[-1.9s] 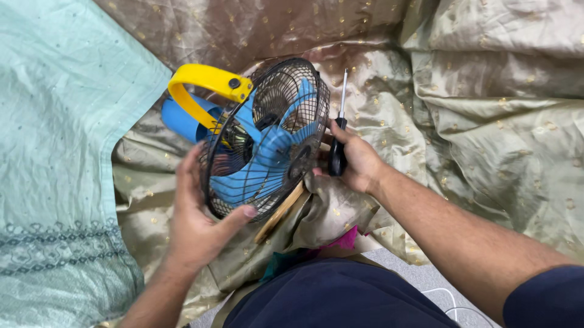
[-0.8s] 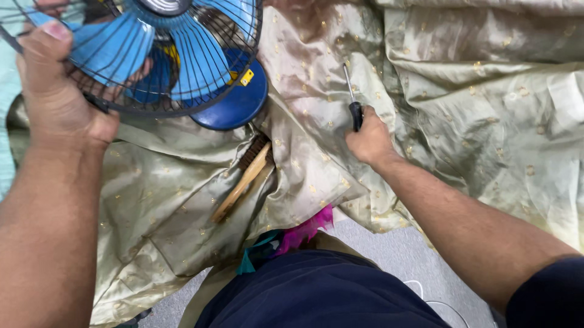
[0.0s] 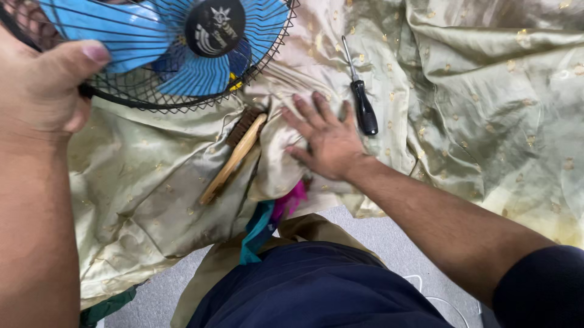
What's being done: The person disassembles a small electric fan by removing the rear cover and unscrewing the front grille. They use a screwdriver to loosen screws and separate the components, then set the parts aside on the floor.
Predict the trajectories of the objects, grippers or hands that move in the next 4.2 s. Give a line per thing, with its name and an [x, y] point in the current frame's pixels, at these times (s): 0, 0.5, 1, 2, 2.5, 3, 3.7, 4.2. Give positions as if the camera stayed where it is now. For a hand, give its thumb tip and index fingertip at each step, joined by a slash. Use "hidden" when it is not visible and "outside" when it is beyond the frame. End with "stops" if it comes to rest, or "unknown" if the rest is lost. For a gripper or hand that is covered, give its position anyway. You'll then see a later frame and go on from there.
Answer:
small fan with blue blades and yellow arm: [169, 41] [133, 46] [169, 37] [184, 30] [184, 30] [168, 41] [197, 69] [218, 75]
wooden brush: [235, 157] [235, 157] [238, 176] [342, 115] [378, 77] hidden hidden [352, 26]
blue plastic motor cover: outside outside outside outside outside outside [95, 8] [65, 22]
left hand: [93, 59]/[76, 13] [67, 80]/[23, 6] [114, 88]/[74, 60] [209, 201]/[205, 170] [198, 217]/[192, 180] [55, 78]/[60, 69] [89, 9]/[130, 39] [24, 23]/[105, 48]
right hand: [284, 150]/[279, 105] [259, 161]/[230, 128] [276, 156]/[261, 130] [323, 138]/[331, 123] [366, 113]/[395, 90] [267, 3]/outside [276, 119]/[288, 14] [299, 126]/[295, 34]

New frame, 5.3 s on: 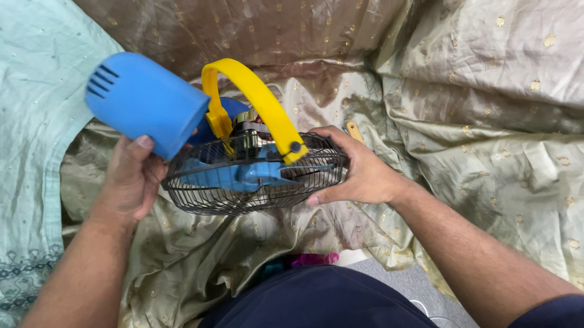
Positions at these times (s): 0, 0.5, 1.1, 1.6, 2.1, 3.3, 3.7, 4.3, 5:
small fan with blue blades and yellow arm: [254, 166] [235, 149] [271, 158] [251, 154] [195, 125] [126, 173] [130, 174] [133, 163] [124, 156]
blue plastic motor cover: [146, 102] [152, 36] [317, 50] [347, 136] [360, 154] [345, 146] [346, 141] [335, 151] [335, 151]
left hand: [147, 139]/[160, 113] [189, 86]/[130, 27] [289, 122]/[208, 37] [254, 85]/[213, 84] [127, 53]/[125, 55] [119, 97]/[118, 91] [119, 98]/[119, 91] [69, 113]/[64, 101] [46, 89]/[12, 73]
right hand: [312, 203]/[307, 134] [268, 159]/[290, 119] [308, 58]/outside [368, 124]/[334, 128] [369, 148]/[349, 152] [331, 162]/[361, 129] [327, 156]/[363, 116] [238, 154]/[230, 146] [257, 177]/[252, 174]

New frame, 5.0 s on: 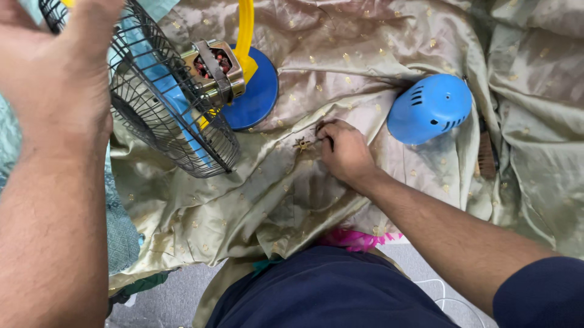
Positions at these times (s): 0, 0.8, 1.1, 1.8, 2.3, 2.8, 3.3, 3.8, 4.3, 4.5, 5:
small fan with blue blades and yellow arm: [173, 91] [154, 84] [159, 79] [168, 71] [171, 75] [195, 67] [264, 64] [259, 74] [268, 69] [265, 26] [287, 14]
left hand: outside [186, 124]/[80, 67] [198, 126]/[91, 71] [143, 106]/[89, 89] [61, 49]/[143, 39] [52, 63]/[131, 39] [184, 92]/[181, 68] [204, 104]/[173, 41] [220, 114]/[203, 61] [187, 34]/[168, 12] [197, 23]/outside
right hand: [323, 138]/[319, 133] [331, 119]/[342, 119] [336, 149]/[344, 148] [327, 145]/[337, 135] [215, 185]/[249, 87] [283, 151]/[271, 62] [352, 119]/[335, 67] [346, 116]/[342, 48] [334, 129]/[342, 80] [347, 70]/[346, 42] outside/[353, 24]

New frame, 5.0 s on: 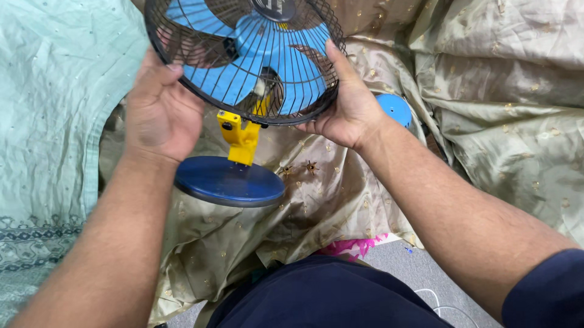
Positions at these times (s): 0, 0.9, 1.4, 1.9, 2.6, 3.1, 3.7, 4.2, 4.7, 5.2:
small fan with blue blades and yellow arm: [248, 55] [270, 70] [264, 66] [267, 64] [274, 64] [275, 65] [274, 65] [272, 72] [271, 69] [272, 64]
black-handled screwdriver: [417, 126] [417, 126] [417, 126] [417, 126] [417, 126] [417, 126] [417, 126] [417, 126] [417, 126] [424, 141]
wooden brush: [430, 152] [430, 152] [430, 152] [430, 152] [430, 152] [430, 152] [430, 152] [430, 152] [430, 147] [408, 149]
left hand: [173, 65]/[178, 18] [260, 131]/[247, 102] [253, 125]/[224, 80] [260, 128]/[216, 77] [267, 131]/[231, 86] [267, 125]/[229, 80] [259, 118]/[237, 85] [243, 107]/[243, 87] [245, 113]/[231, 82] [251, 117]/[229, 86]
right hand: [332, 42]/[295, 61] [349, 80]/[324, 99] [316, 111]/[302, 109] [259, 108]/[260, 103] [269, 115]/[266, 114] [342, 74]/[353, 98] [419, 138]/[423, 126] [416, 171]/[440, 145] [417, 153]/[427, 148] [421, 169]/[438, 156]

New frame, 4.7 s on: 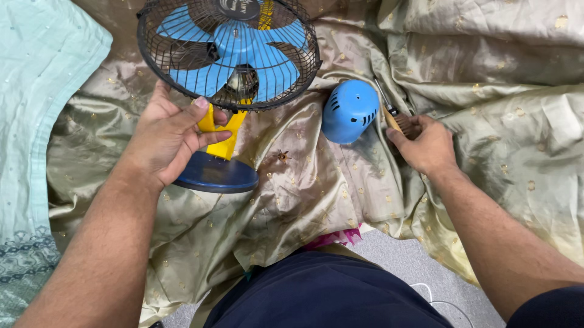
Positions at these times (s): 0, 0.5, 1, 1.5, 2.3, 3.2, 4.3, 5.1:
small fan with blue blades and yellow arm: [230, 53] [232, 47] [230, 46] [240, 48] [236, 49] [217, 50] [236, 57] [235, 50]
black-handled screwdriver: [388, 103] [396, 119] [389, 102] [399, 79] outside [207, 17] [192, 23] [180, 15]
wooden brush: [398, 123] [373, 125] stops
left hand: [206, 102]/[190, 70] [214, 106]/[189, 74] [216, 106]/[188, 78] [225, 113]/[189, 75] [211, 116]/[182, 76] [210, 116]/[161, 71] [218, 119]/[182, 64] [215, 115]/[185, 66]
right hand: [394, 132]/[404, 126] [400, 148]/[416, 134] [393, 130]/[407, 117] [412, 83]/[425, 82] outside outside [187, 5]/outside outside

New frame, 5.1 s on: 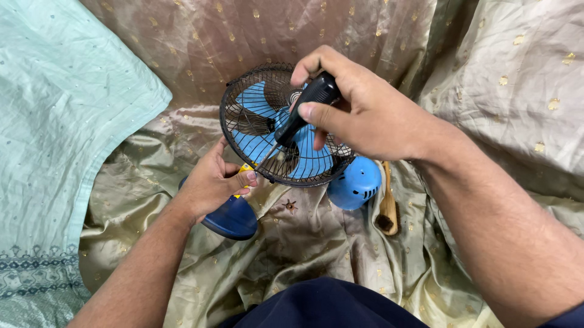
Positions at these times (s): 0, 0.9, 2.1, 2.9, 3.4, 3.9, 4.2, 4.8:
black-handled screwdriver: [290, 129] [296, 130] [292, 125] [299, 135] [286, 124] [286, 123] [293, 128] [283, 119]
right hand: [298, 110]/[299, 93] [312, 129]/[318, 96] [293, 111]/[293, 86] [299, 108]/[322, 105] [295, 104]/[304, 93] [294, 102]/[293, 68] [297, 103]/[319, 91] [281, 91]/[304, 79]

